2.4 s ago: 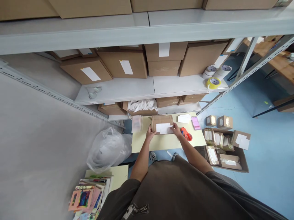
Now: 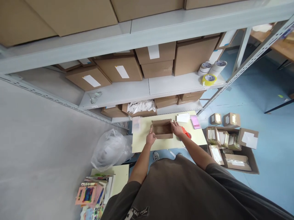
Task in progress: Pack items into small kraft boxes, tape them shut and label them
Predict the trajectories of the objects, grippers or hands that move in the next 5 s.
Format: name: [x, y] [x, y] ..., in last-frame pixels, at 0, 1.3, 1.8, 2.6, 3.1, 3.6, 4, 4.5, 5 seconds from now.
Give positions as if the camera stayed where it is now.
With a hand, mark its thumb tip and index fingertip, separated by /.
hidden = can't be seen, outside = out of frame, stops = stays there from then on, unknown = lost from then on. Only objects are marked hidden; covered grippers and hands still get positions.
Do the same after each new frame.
small kraft box: [162, 129] [160, 128] [159, 128] [159, 128] [159, 128] [161, 126] [162, 126] [155, 129] [155, 129]
pale pink packet: [136, 125] [136, 125] [140, 125] [142, 122] [164, 126] [161, 128] stops
left hand: [156, 139]/[156, 137] [145, 131]/[144, 125] [136, 128]/[135, 126] [133, 126]/[131, 123] [162, 129]/[160, 129] unknown
right hand: [174, 129]/[170, 121] [149, 124]/[148, 116] [141, 129]/[142, 124] [140, 122]/[141, 118] [166, 121]/[162, 119] [170, 119]/[168, 115] [174, 127]/[176, 123] [161, 137]/[163, 128] [161, 135]/[163, 129]

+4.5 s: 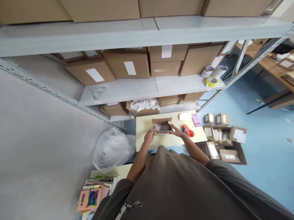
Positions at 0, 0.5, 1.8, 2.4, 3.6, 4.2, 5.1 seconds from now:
orange and blue tape dispenser: [187, 131] [187, 131] [186, 129] [186, 129] [167, 127] [168, 127] [172, 126]
left hand: [157, 133]/[157, 131] [154, 131]/[154, 129] [159, 132]/[156, 126] [160, 134]/[156, 127] [162, 136]/[159, 127] [162, 126]/[162, 126] [152, 127]/[153, 127]
right hand: [169, 134]/[169, 126] [167, 132]/[169, 126] [187, 128]/[188, 121] [182, 133]/[184, 127] [166, 129]/[170, 129] [167, 129]/[172, 129] [170, 128]/[175, 127]

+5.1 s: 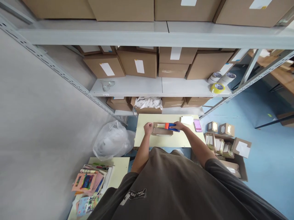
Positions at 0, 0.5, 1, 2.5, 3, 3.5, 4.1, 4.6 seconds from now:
small kraft box: [162, 130] [162, 129] [162, 129] [166, 129] [168, 129] [170, 130] [171, 131] [172, 132]
left hand: [152, 124]/[153, 125] [151, 126]/[152, 127] [154, 128]/[150, 125] [159, 125]/[158, 126] [162, 126]/[160, 126] [164, 126]/[162, 126] [164, 127]/[163, 126] [167, 132]/[163, 127]

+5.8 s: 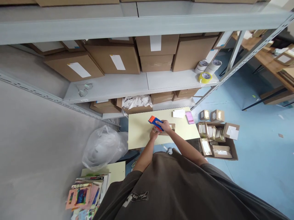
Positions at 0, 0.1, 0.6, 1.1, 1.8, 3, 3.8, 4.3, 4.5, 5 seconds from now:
small kraft box: [166, 130] [165, 130] [165, 130] [159, 134] stops
orange and blue tape dispenser: [156, 122] [156, 121] [154, 109] [159, 117] [165, 116] [161, 116] stops
nearly empty clear tape roll: hidden hidden hidden hidden [162, 121] [158, 120] stops
left hand: [159, 131]/[157, 128] [159, 131]/[157, 128] [160, 130]/[156, 126] [146, 121]/[146, 114] [158, 117]/[158, 117] [151, 117]/[153, 116] [152, 119]/[151, 113] [160, 127]/[158, 120] [157, 126]/[158, 123] [156, 125]/[155, 120]
right hand: [156, 120]/[160, 125] [154, 120]/[160, 124] [153, 110]/[160, 111] [160, 124]/[163, 119] [167, 119]/[165, 117] [163, 116]/[165, 117] stops

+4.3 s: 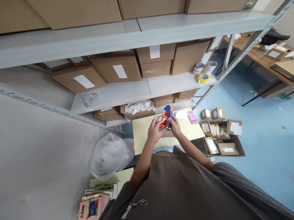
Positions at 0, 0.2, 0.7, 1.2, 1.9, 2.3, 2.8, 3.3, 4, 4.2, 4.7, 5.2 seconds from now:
orange and blue tape dispenser: [167, 117] [167, 116] [167, 117] [167, 118] [164, 120] [164, 120] [163, 120] [166, 123] [164, 127] [164, 128] [169, 128] [166, 131]
nearly empty clear tape roll: [163, 122] [163, 122] [163, 122] [163, 124] [160, 126] [159, 127] [159, 127] [153, 130] [146, 129] [149, 128] [152, 131] [144, 137]
left hand: [167, 129]/[164, 122] [164, 128]/[164, 125] [163, 127]/[161, 122] [166, 129]/[157, 118] [163, 130]/[158, 122] [159, 130]/[157, 123] [155, 128]/[155, 123] [148, 126]/[150, 122] [143, 124]/[146, 121] [145, 124]/[148, 120] [149, 128]/[154, 125] [141, 132]/[146, 128]
right hand: [169, 117]/[170, 119] [170, 118]/[171, 119] [169, 118]/[171, 119] [169, 120]/[170, 119] [167, 123]/[167, 121] [166, 124]/[167, 122] [166, 125]/[167, 121] [169, 128]/[171, 124] [169, 132]/[164, 127] [170, 131]/[167, 129] [173, 130]/[168, 127] [172, 135]/[167, 129]

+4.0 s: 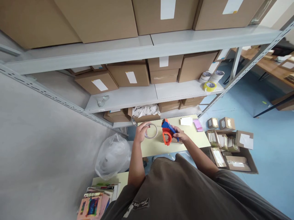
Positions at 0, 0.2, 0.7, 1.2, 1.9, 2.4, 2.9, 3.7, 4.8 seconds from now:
orange and blue tape dispenser: [168, 131] [168, 132] [173, 132] [170, 135] [174, 133] [170, 134] [170, 138] [173, 129] [173, 126]
nearly empty clear tape roll: [151, 131] [154, 130] [157, 134] [149, 138] [162, 138] [161, 136] [159, 139] [163, 137] [168, 135]
left hand: [148, 126]/[152, 124] [150, 126]/[154, 123] [154, 130]/[159, 128] [146, 133]/[151, 130] [161, 141]/[160, 132] [164, 137]/[164, 132] [162, 138]/[162, 136] [162, 137]/[161, 132] [163, 139]/[163, 131]
right hand: [173, 136]/[169, 131] [174, 135]/[171, 133] [177, 135]/[172, 131] [176, 139]/[171, 133] [180, 136]/[171, 130] [171, 140]/[167, 130] [170, 143]/[166, 135] [172, 134]/[170, 125] [171, 134]/[170, 125]

